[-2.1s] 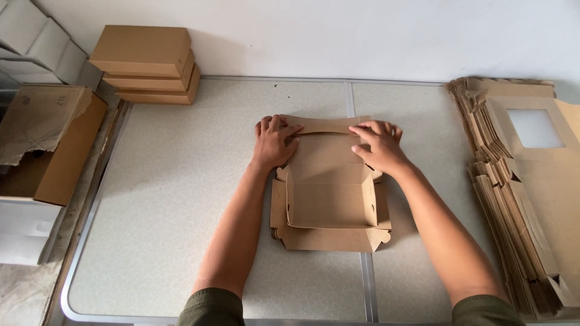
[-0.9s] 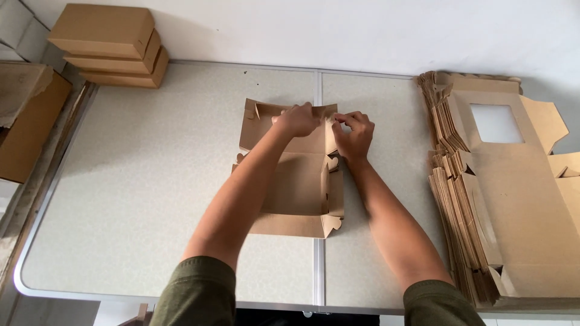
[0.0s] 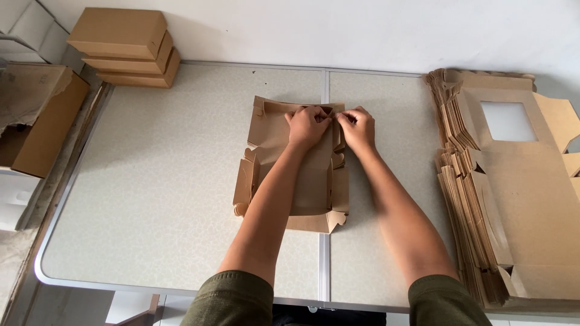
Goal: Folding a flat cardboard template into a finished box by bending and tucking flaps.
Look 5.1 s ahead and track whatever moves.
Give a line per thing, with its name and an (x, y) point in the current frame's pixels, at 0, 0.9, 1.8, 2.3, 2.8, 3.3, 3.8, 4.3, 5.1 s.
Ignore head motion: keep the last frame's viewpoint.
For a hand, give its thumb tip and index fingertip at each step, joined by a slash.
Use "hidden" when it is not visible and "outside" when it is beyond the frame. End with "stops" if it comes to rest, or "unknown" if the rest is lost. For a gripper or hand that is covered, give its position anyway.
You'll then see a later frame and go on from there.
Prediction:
left hand: (328, 120)/(325, 119) (330, 120)/(326, 122) (333, 120)/(329, 123) (333, 120)/(331, 121) (333, 118)/(331, 117) (331, 120)/(332, 118) (331, 118)/(333, 114) (317, 129)/(324, 122) (253, 114)/(251, 106)
right hand: (337, 116)/(339, 116) (337, 114)/(339, 115) (338, 112)/(337, 114) (339, 112)/(337, 114) (340, 111)/(341, 114) (335, 110)/(338, 112) (338, 112)/(337, 110) (337, 115)/(339, 115) (334, 106)/(337, 105)

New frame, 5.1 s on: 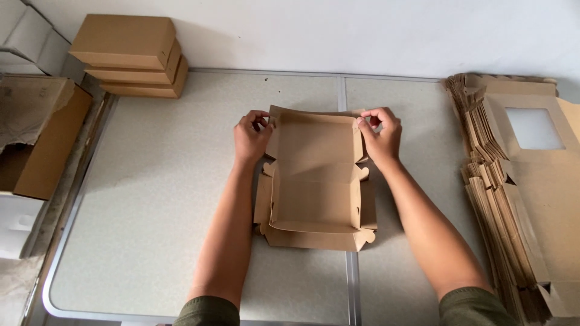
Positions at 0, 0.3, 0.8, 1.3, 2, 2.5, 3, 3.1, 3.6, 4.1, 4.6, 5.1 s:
right hand: (359, 119)/(362, 117) (306, 131)/(295, 109) (304, 139)/(278, 112) (306, 142)/(280, 120) (309, 138)/(283, 119) (306, 139)/(282, 118) (299, 141)/(280, 121) (298, 141)/(279, 121) (300, 143)/(282, 125) (299, 146)/(278, 124) (305, 145)/(288, 136) (351, 110)/(350, 105)

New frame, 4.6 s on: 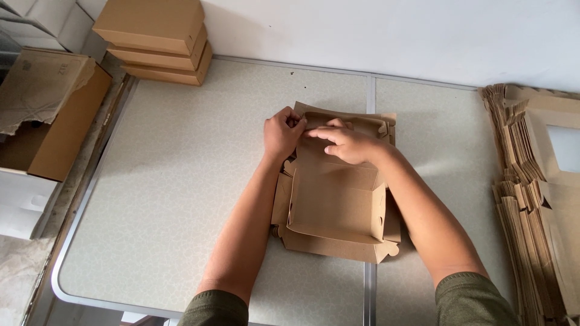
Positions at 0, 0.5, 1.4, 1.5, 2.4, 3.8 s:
left hand: (303, 122)/(299, 123) (300, 123)/(298, 126) (302, 122)/(299, 124) (302, 124)/(300, 124) (377, 208)/(365, 215) (370, 205)/(364, 205)
right hand: (331, 148)/(314, 137) (385, 115)/(385, 110) (400, 183)/(396, 177) (395, 183)/(393, 175) (386, 185)/(384, 177) (382, 204)/(378, 198)

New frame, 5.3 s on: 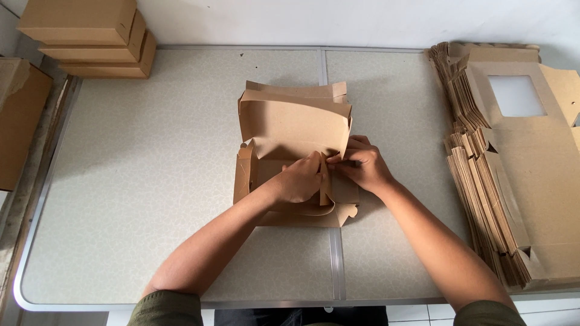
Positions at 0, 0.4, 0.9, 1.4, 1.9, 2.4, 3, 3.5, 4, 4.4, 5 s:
left hand: (322, 175)/(319, 173) (328, 179)/(322, 174) (335, 180)/(330, 170) (339, 178)/(329, 167) (341, 181)/(333, 166) (281, 149)/(273, 153) (248, 145)/(244, 147) (254, 148)/(249, 133) (253, 143)/(253, 140) (244, 154)/(251, 149) (247, 155)/(255, 158)
right hand: (329, 166)/(328, 160) (337, 160)/(327, 160) (342, 159)/(324, 153) (341, 166)/(339, 140) (341, 161)/(345, 130) (340, 159)/(341, 133) (336, 158)/(332, 147) (334, 160)/(329, 145) (254, 239)/(234, 205) (269, 213)/(235, 194) (262, 206)/(252, 185)

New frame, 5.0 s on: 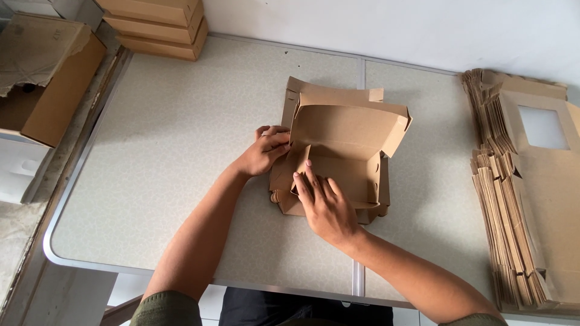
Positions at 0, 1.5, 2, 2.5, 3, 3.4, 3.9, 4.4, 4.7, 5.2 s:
left hand: (288, 146)/(294, 150) (302, 153)/(300, 153) (303, 151)/(293, 149) (304, 153)/(295, 148) (302, 153)/(297, 151) (301, 151)/(299, 150) (294, 156)/(302, 148) (298, 156)/(301, 151) stops

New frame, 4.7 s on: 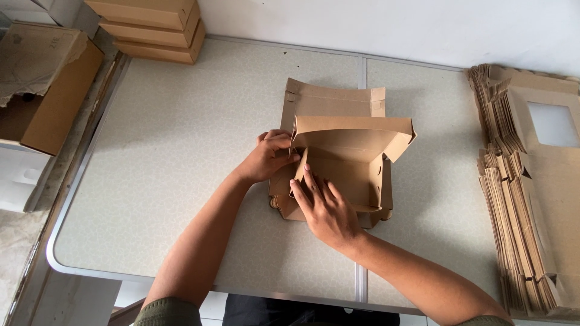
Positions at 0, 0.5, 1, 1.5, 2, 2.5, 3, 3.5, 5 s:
right hand: (305, 199)/(292, 182) (302, 198)/(294, 179) (304, 168)/(312, 149) (306, 170)/(312, 160) (309, 171)/(312, 161) (308, 173)/(310, 160) (307, 171)/(308, 159) (308, 171)/(307, 158) (299, 168)/(304, 151)

